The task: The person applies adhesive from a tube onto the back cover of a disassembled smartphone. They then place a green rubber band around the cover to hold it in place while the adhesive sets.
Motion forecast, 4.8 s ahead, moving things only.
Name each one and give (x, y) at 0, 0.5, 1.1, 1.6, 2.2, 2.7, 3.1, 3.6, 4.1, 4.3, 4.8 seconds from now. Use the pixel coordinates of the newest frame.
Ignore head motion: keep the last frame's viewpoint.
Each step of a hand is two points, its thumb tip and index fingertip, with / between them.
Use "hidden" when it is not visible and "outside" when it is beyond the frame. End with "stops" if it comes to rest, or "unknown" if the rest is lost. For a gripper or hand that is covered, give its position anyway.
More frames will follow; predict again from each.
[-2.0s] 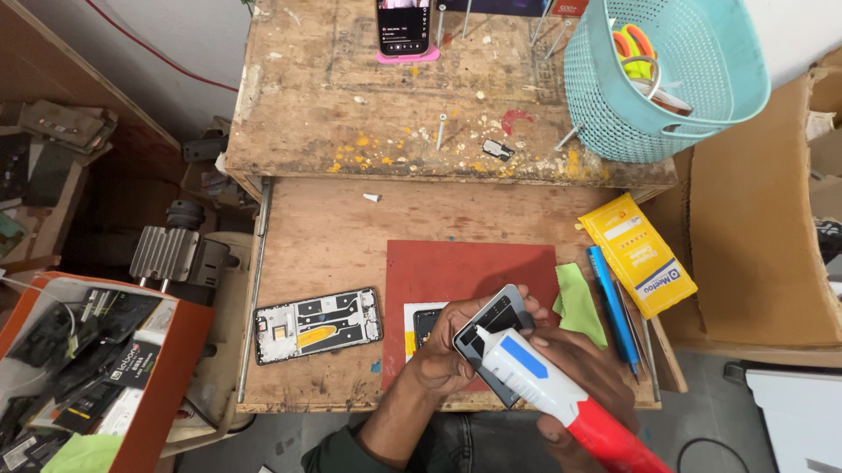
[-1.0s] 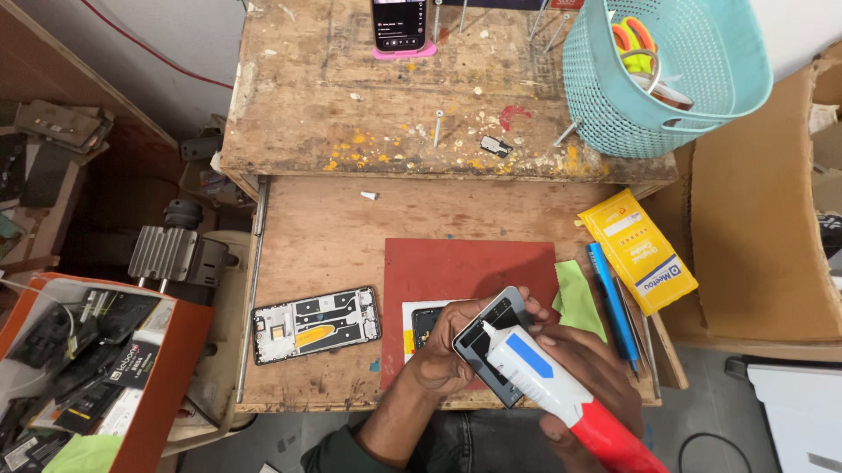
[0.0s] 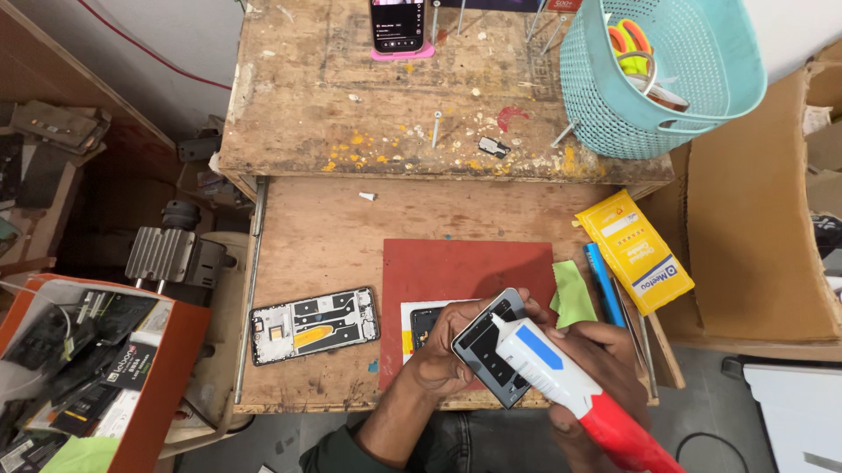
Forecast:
grey phone back cover: (499, 348) (499, 350) (499, 350) (500, 350) (502, 352) (499, 351) (501, 347) (505, 342) (538, 359) (523, 360) (501, 346)
red and white adhesive tube: (587, 399) (589, 396) (601, 388) (605, 387) (609, 388) (591, 398) (647, 431) (648, 328) (675, 329) (641, 322) (684, 321)
left hand: (464, 374)/(524, 296) (462, 377)/(522, 299) (461, 380)/(518, 299) (465, 383)/(525, 304) (469, 382)/(526, 301) (468, 381)/(524, 299) (466, 375)/(520, 292) (463, 380)/(496, 278) (503, 383)/(530, 346) (492, 313)/(550, 352) (474, 318)/(540, 314)
right hand: (552, 417)/(556, 332) (554, 407)/(558, 326) (571, 403)/(573, 322) (573, 401)/(578, 324) (574, 400)/(580, 322) (556, 413)/(564, 332) (623, 436)/(590, 351) (626, 327)/(627, 267) (590, 348)/(649, 264) (567, 344)/(612, 262) (631, 322)/(648, 265)

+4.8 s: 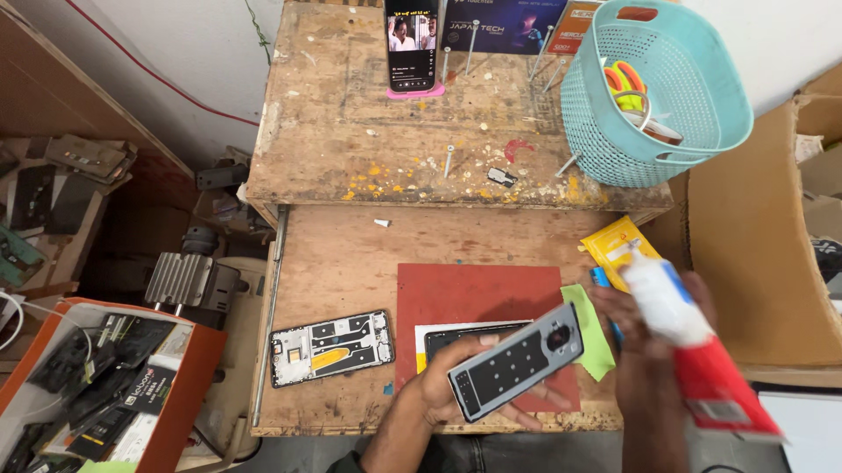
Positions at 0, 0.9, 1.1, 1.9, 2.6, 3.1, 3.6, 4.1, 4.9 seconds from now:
grey phone back cover: (516, 363) (503, 339) (505, 339) (509, 337) (509, 340) stops
red and white adhesive tube: (691, 339) (560, 432) (560, 430) (523, 427) (521, 426) (520, 425) (524, 423) (526, 421) (536, 413)
left hand: (490, 334)/(552, 332) (474, 303)/(541, 311) stops
right hand: (641, 339)/(654, 286) (529, 450)/(532, 379) (526, 450)/(529, 376) (484, 442)/(504, 375) (482, 440)/(505, 374) (481, 435)/(506, 374) (482, 433)/(507, 372) (484, 430)/(512, 370) (490, 422)/(517, 366)

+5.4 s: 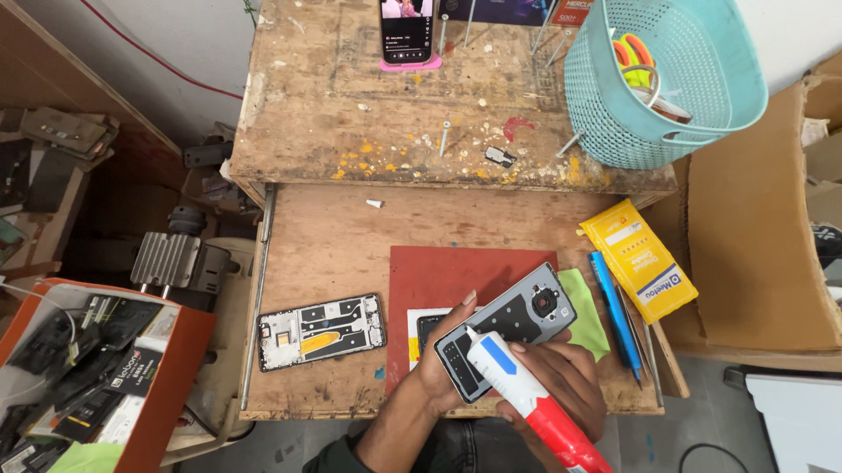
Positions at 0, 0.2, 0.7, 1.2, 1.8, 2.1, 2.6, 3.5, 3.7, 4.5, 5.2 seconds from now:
red and white adhesive tube: (535, 398) (538, 398) (545, 395) (548, 392) (550, 392) (552, 390) (560, 386) (577, 381) (580, 379) (587, 376) (596, 371)
left hand: (469, 289)/(539, 294) (470, 294)/(533, 301) (469, 294)/(523, 312) (468, 295)/(518, 316) (468, 296)/(514, 316) (468, 296)/(511, 314) (468, 297)/(509, 314) (470, 298)/(517, 314) (469, 299)/(519, 314) stops
right hand: (489, 406)/(517, 347) (491, 402)/(520, 347) (495, 400)/(525, 345) (503, 395)/(529, 344) (507, 391)/(536, 340) (510, 392)/(539, 339) (516, 389)/(546, 335) (527, 378)/(560, 329) (530, 376)/(562, 329) (539, 369)/(573, 325) (548, 361)/(581, 320)

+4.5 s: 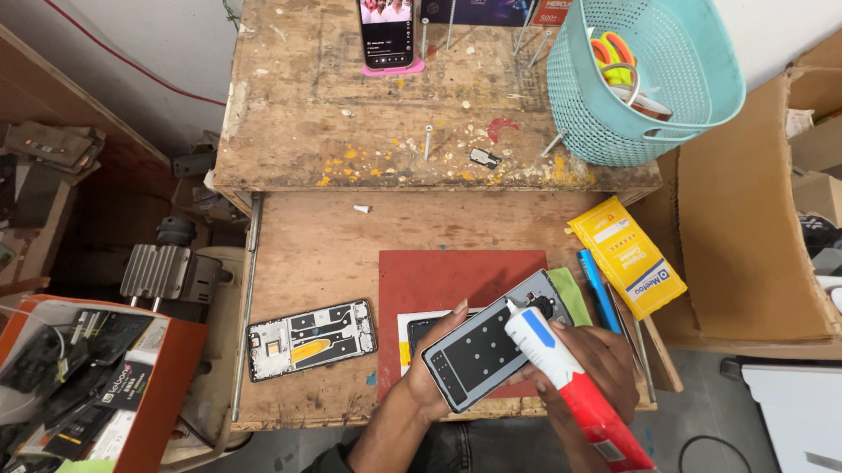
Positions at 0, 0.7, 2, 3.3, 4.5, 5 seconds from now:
red and white adhesive tube: (572, 376) (581, 370) (595, 364) (601, 357) (596, 365) (581, 374)
right hand: (525, 370)/(558, 325) (534, 362)/(566, 320) (546, 360)/(548, 335) (566, 351)/(561, 321) (553, 360)/(537, 359) (533, 359)/(568, 319)

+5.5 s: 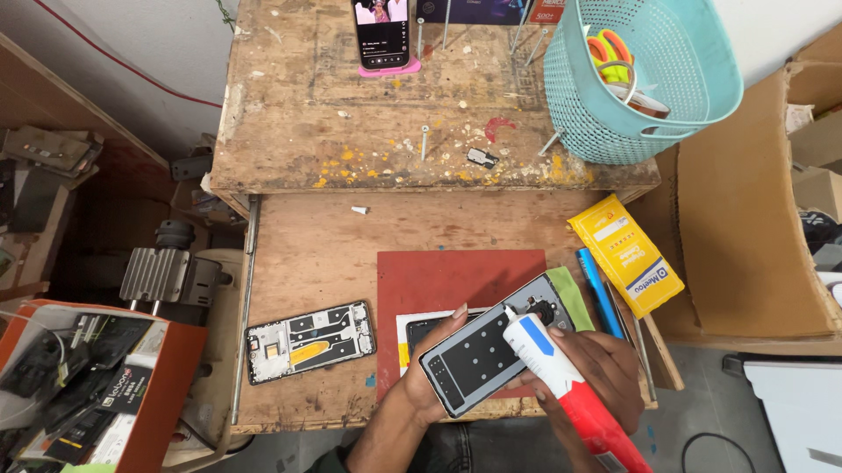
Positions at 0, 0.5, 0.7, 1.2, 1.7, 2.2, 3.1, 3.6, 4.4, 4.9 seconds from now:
grey phone back cover: (496, 344) (497, 344) (497, 344) (496, 344) (497, 344) (497, 343) (497, 341) (477, 321) (342, 295) (262, 296)
red and white adhesive tube: (571, 384) (560, 391) (556, 394) (542, 401) (531, 408) (520, 416) (494, 429) (685, 398) (463, 244) (418, 276)
left hand: (458, 303)/(519, 317) (455, 307)/(511, 319) (456, 304)/(510, 323) (457, 307)/(503, 321) (456, 306)/(504, 326) (458, 308)/(510, 325) (459, 308)/(508, 329) (427, 284)/(513, 278) (264, 287)/(330, 231) (168, 310)/(227, 235)
right hand: (528, 372)/(560, 331) (515, 384)/(547, 338) (510, 386)/(541, 342) (499, 394)/(529, 347) (487, 405)/(519, 351) (474, 416)/(502, 366) (453, 440)/(480, 375) (702, 443)/(620, 406) (473, 282)/(466, 224) (425, 281)/(407, 249)

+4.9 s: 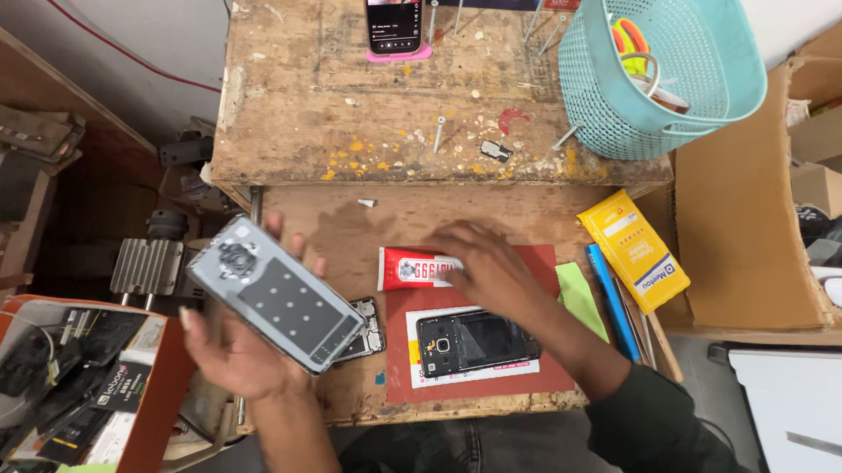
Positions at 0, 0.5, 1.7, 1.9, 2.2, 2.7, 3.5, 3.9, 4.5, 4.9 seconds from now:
grey phone back cover: (276, 294) (350, 303) (421, 311) (418, 312) (418, 311) (418, 312) (419, 314) (416, 314) stops
small white tube cap: (367, 202) hidden (513, 271) (512, 272) (510, 272) (511, 273) (494, 273) stops
left hand: (178, 311)/(237, 228) (289, 286)/(351, 231) (415, 280)/(442, 271) (416, 280)/(441, 272) (416, 279)/(440, 270) (417, 279)/(439, 268) (419, 279)/(444, 270) (417, 279)/(440, 268) stops
right hand: (441, 276)/(423, 243) (391, 234)/(387, 228) (509, 278)/(510, 269) (509, 278)/(511, 269) (508, 279)/(510, 270) (508, 279)/(511, 270) (494, 277)/(492, 266) (502, 274)/(500, 266) (510, 178)/(505, 153) (452, 45)/(413, 25)

